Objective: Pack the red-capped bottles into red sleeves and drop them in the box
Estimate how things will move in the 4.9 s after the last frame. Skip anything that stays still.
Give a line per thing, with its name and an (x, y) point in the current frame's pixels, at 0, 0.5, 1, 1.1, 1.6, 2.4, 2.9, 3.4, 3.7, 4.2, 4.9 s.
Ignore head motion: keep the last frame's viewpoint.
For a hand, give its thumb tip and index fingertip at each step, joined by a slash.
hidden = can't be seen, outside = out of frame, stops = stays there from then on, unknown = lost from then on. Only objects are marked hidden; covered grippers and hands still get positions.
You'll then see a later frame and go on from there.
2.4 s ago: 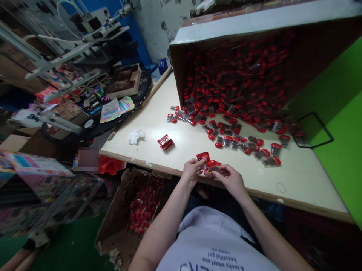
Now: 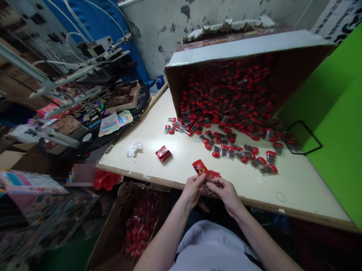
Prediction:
red printed sleeve: (200, 168) (197, 169) (197, 170) (196, 170) (196, 170) (194, 169) (194, 169) (195, 170) (192, 170) stops
red-capped bottle: (209, 180) (205, 182) (206, 185) (204, 184) (205, 183) (203, 183) (203, 181) (202, 181) stops
left hand: (205, 173)/(210, 175) (199, 171)/(203, 176) (200, 172)/(204, 179) (200, 173)/(204, 178) (200, 173)/(204, 178) (198, 172)/(203, 175) (201, 175)/(202, 176) (197, 174)/(201, 178) (195, 173)/(197, 178) stops
right hand: (209, 183)/(208, 183) (208, 193)/(209, 179) (211, 194)/(209, 186) (211, 194)/(209, 185) (211, 192)/(209, 184) (209, 190)/(207, 180) (207, 189)/(206, 181) (205, 186)/(205, 183) stops

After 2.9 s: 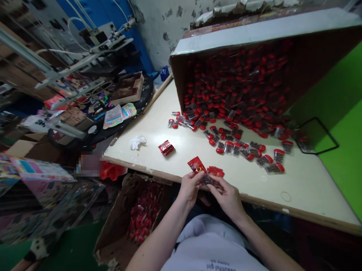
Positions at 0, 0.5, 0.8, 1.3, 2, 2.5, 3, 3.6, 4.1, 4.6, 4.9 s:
red printed sleeve: (197, 166) (198, 166) (195, 166) (194, 165) (195, 165) (195, 166) (195, 170) (199, 174) hidden hidden hidden
red-capped bottle: hidden hidden hidden hidden hidden hidden hidden (220, 148) (220, 148) (222, 152) (229, 160)
left hand: (204, 172)/(205, 172) (200, 170)/(204, 175) (197, 169)/(199, 174) (198, 170)/(197, 174) (198, 172)/(199, 175) (198, 171)/(204, 174) (197, 170)/(203, 174) (202, 175)/(209, 180) unknown
right hand: (209, 186)/(208, 177) (207, 183)/(207, 179) (206, 185)/(206, 178) (205, 184)/(206, 179) (205, 183)/(206, 177) (205, 182)/(205, 180) (203, 184)/(206, 179) (206, 184)/(209, 175) (227, 149)/(226, 147) (221, 156)/(223, 144) (225, 162)/(227, 153)

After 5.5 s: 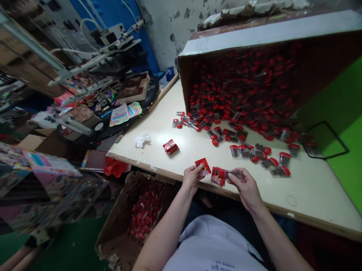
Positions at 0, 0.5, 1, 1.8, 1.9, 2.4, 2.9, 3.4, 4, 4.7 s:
red-capped bottle: (226, 175) (211, 179) (214, 176) (212, 175) (212, 175) (209, 176) (208, 176) (210, 176) (207, 178) (206, 178)
left hand: (204, 165)/(203, 168) (202, 162)/(201, 165) (203, 163)/(202, 168) (204, 168)/(203, 167) (204, 168)/(203, 167) (209, 171)/(206, 169) (205, 168)/(209, 170) (210, 173)/(211, 173) (208, 175)/(210, 174) (205, 170)/(208, 172)
right hand: (229, 175)/(232, 172) (214, 178)/(217, 177) (216, 176)/(219, 175) (218, 175)/(218, 175) (217, 175)/(218, 176) (215, 178)/(216, 177) (214, 177)/(214, 178) (213, 179)/(215, 178) (210, 178)/(211, 180) (208, 180)/(210, 181)

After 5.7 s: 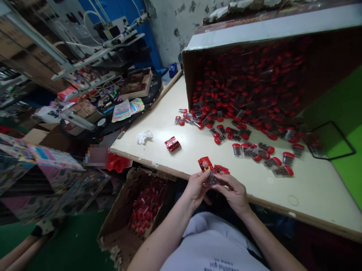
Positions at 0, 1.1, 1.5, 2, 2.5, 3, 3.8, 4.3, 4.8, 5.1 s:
red printed sleeve: (206, 166) (146, 183) hidden hidden hidden hidden hidden hidden hidden hidden
red printed sleeve: hidden (220, 173) (220, 173) (219, 173) (215, 173) (207, 162) (205, 163) (207, 165) (211, 164) (212, 164)
red-capped bottle: (237, 150) (239, 149) (239, 154) (233, 171) (227, 175) (228, 178) (226, 180) (218, 179) stops
left hand: (210, 169)/(214, 174) (153, 186)/(148, 186) (214, 174)/(210, 172) (216, 172)/(216, 173) (212, 173)/(212, 174) (207, 162)/(209, 167) (208, 160)/(207, 164) (210, 162)/(209, 166) (215, 166)/(216, 166) (220, 170)/(221, 169)
right hand: (215, 186)/(216, 176) (237, 151)/(242, 149) (237, 158)/(241, 156) (231, 175)/(235, 176) (225, 176)/(229, 178) (227, 180)/(230, 179) (226, 183)/(230, 181) (222, 181)/(226, 180) (220, 182)/(223, 181) (220, 183)/(223, 182)

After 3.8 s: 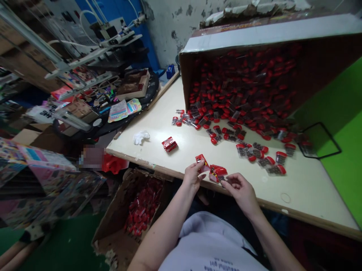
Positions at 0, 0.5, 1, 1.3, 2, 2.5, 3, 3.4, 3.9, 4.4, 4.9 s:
red printed sleeve: (202, 163) (204, 165) (207, 163) (208, 164) (209, 166) (207, 167) (213, 172) (196, 172) hidden hidden hidden
red-capped bottle: (221, 178) (214, 178) (214, 177) (215, 176) (216, 177) (214, 178) (219, 179) hidden hidden hidden hidden
red-capped bottle: hidden hidden hidden hidden hidden hidden hidden (243, 149) (242, 148) (237, 170) (222, 171)
left hand: (205, 160)/(203, 164) (206, 161)/(206, 165) (211, 165)/(212, 166) (216, 169)/(217, 169) (217, 172)/(217, 172) (213, 169)/(216, 174) (219, 176)/(220, 181) (199, 175)/(200, 176) (167, 179)/(164, 176) (212, 170)/(209, 173) (206, 171)/(209, 171)
right hand: (222, 182)/(226, 180) (218, 180)/(222, 179) (216, 181)/(219, 180) (216, 181)/(219, 181) (215, 181)/(217, 180) (216, 188)/(219, 173) (217, 185)/(220, 171) (224, 176)/(226, 166) (236, 151)/(243, 148) (231, 173)/(235, 172) (219, 175)/(221, 172)

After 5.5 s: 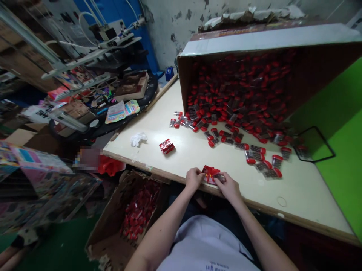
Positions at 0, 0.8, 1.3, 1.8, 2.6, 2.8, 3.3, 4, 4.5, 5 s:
red printed sleeve: (208, 174) (201, 168) (195, 167) (197, 168) (195, 165) (196, 166) (196, 168) (198, 167) (200, 166) (204, 166)
red-capped bottle: (218, 175) (212, 174) (211, 180) (212, 176) (212, 175) (213, 174) (214, 175) (213, 174) (212, 178) (213, 178)
left hand: (204, 173)/(203, 175) (204, 168)/(205, 169) (196, 161)/(196, 165) (198, 164)/(198, 167) (197, 163)/(197, 167) (199, 164)/(199, 167) (199, 165)/(198, 168) (201, 164)/(201, 169) (206, 170)/(210, 173) (209, 172)/(213, 177)
right hand: (216, 178)/(217, 175) (210, 180)/(211, 173) (210, 188)/(211, 179) (210, 184)/(211, 176) (211, 181)/(212, 175) (212, 180)/(212, 175) (213, 181)/(213, 176) (212, 180)/(212, 175) (209, 183)/(209, 178) (209, 183)/(208, 182)

